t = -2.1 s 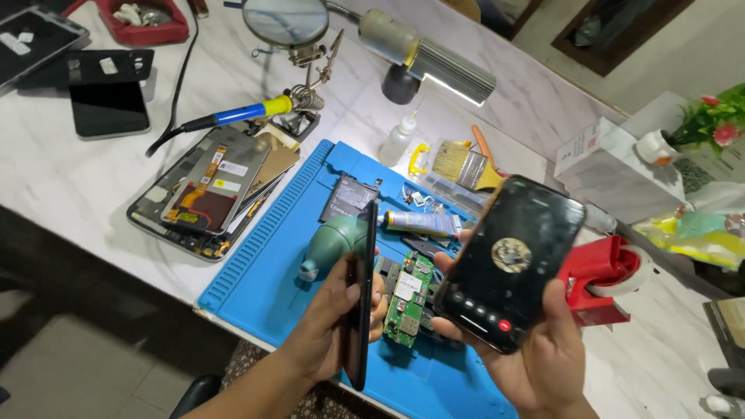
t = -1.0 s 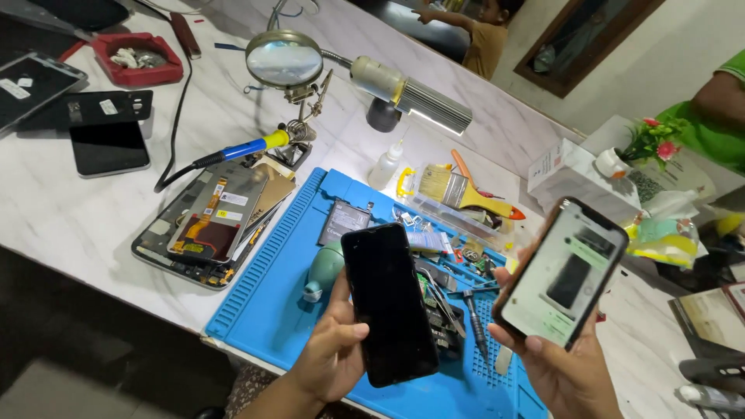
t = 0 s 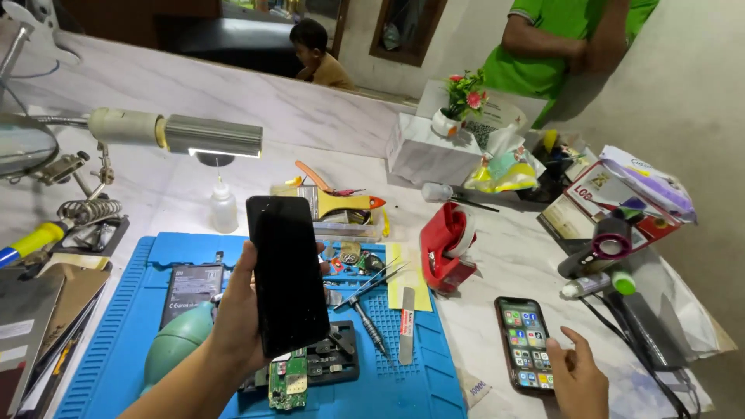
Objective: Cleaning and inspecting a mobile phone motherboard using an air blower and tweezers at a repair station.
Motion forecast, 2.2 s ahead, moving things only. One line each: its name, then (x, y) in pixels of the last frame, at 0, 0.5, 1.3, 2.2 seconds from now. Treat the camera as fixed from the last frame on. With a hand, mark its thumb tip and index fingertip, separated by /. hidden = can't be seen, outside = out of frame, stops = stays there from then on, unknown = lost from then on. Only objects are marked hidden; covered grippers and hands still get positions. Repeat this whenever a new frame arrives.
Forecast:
black smartphone: (287, 275) (309, 301) (307, 296) (308, 295)
smartphone in red case: (527, 345) (518, 338) (499, 324) (499, 324)
left hand: (251, 236)/(319, 239) (267, 265)/(343, 271) (263, 265)/(336, 269) (260, 262)/(336, 267)
right hand: (552, 338)/(562, 332) (454, 295)/(434, 282) (348, 350)/(353, 362) (340, 357)/(339, 372)

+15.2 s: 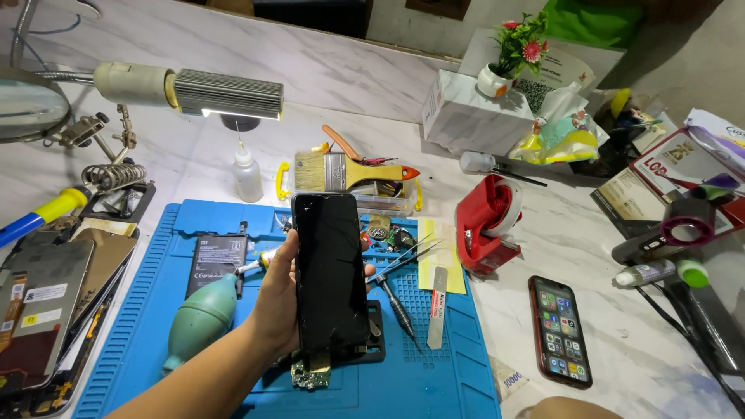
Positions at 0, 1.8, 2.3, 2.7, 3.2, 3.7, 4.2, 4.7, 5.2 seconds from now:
black smartphone: (331, 274) (323, 268) (318, 271) (339, 298) (328, 273) (274, 275) (340, 334) (317, 339) (329, 336)
left hand: (294, 231)/(361, 238) (297, 236)/(322, 212) (293, 245)/(320, 218) (293, 287)/(362, 247) (297, 255)/(353, 239) (270, 317)/(276, 241) (366, 383)/(336, 337) (384, 375)/(351, 374) (389, 388)/(342, 363)

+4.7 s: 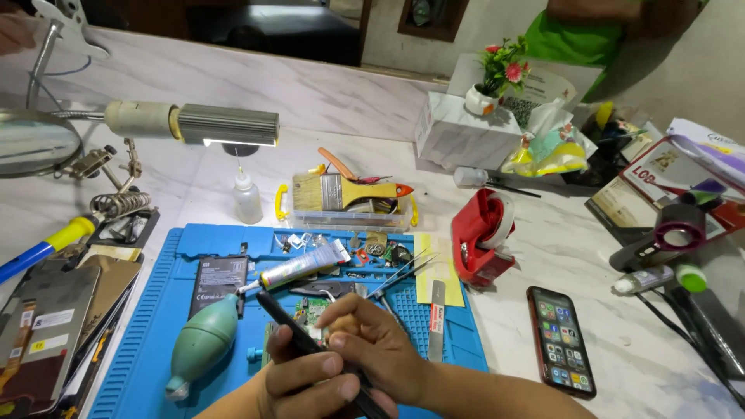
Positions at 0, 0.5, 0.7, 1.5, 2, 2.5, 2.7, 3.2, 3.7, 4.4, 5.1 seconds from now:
black smartphone: (320, 355) (331, 351) (334, 347) (395, 340) (342, 282) (304, 287) (283, 304) (289, 307) (311, 348) (315, 316) (321, 251)
left hand: (386, 389)/(354, 387) (392, 401)/(344, 377) (393, 403)/(340, 363) (346, 360)/(302, 400) (350, 297)/(327, 242) (287, 255)/(301, 258) (259, 246)/(284, 274) (288, 253)/(316, 249) (296, 288)/(348, 252) (291, 259)/(346, 245) (271, 270)/(230, 204)
right hand: (338, 326)/(333, 314) (353, 333)/(349, 331) (356, 333)/(343, 336) (374, 346)/(376, 322) (342, 299)/(350, 263) (314, 352)/(320, 299) (303, 372)/(298, 318) outside/(259, 398) (323, 345)/(318, 260) outside/(247, 412) (331, 285)/(338, 254)

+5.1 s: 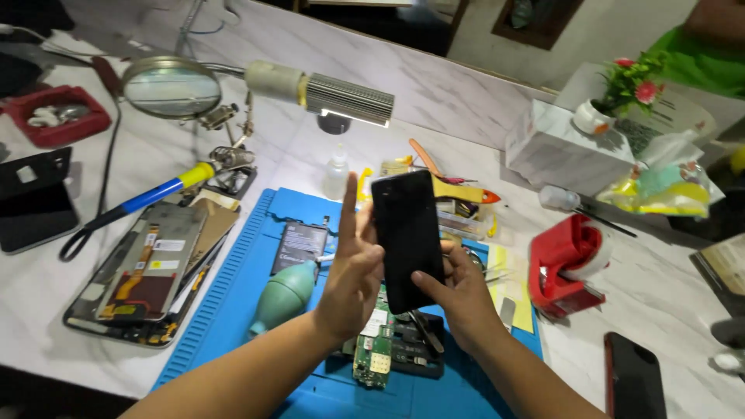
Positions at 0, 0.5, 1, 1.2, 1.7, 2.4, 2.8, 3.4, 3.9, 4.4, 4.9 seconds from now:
black smartphone: (409, 241) (472, 242) (477, 250) (486, 252) (526, 266) (514, 285) (513, 283) (522, 279) (538, 261) (538, 258) (525, 261)
glue tube: (368, 252) (368, 252) (368, 252) (368, 252) (368, 252) (408, 231) (419, 241) (416, 238) (404, 231) stops
curved metal tweezers: (426, 332) (426, 332) (426, 332) (426, 332) (426, 332) (426, 332) (426, 332) (426, 332) (426, 332) (435, 328) (444, 274)
left hand: (380, 249)/(350, 178) (434, 286)/(447, 252) (441, 304)/(451, 266) (436, 288)/(438, 261) (370, 221)/(384, 184) (354, 226)/(382, 218) (387, 224)/(402, 218) (404, 253)/(410, 252) (421, 312)/(427, 307) (413, 310)/(431, 314) (423, 278)/(437, 278)
right hand: (413, 276)/(423, 248) (473, 255)/(470, 234) (488, 255)/(458, 259) (497, 245)/(469, 256) (542, 261)/(506, 270) (530, 276)/(498, 285) (529, 275)/(501, 282) (541, 268)/(509, 280) (549, 266)/(520, 274) (551, 268)/(529, 263) (540, 271)/(515, 269)

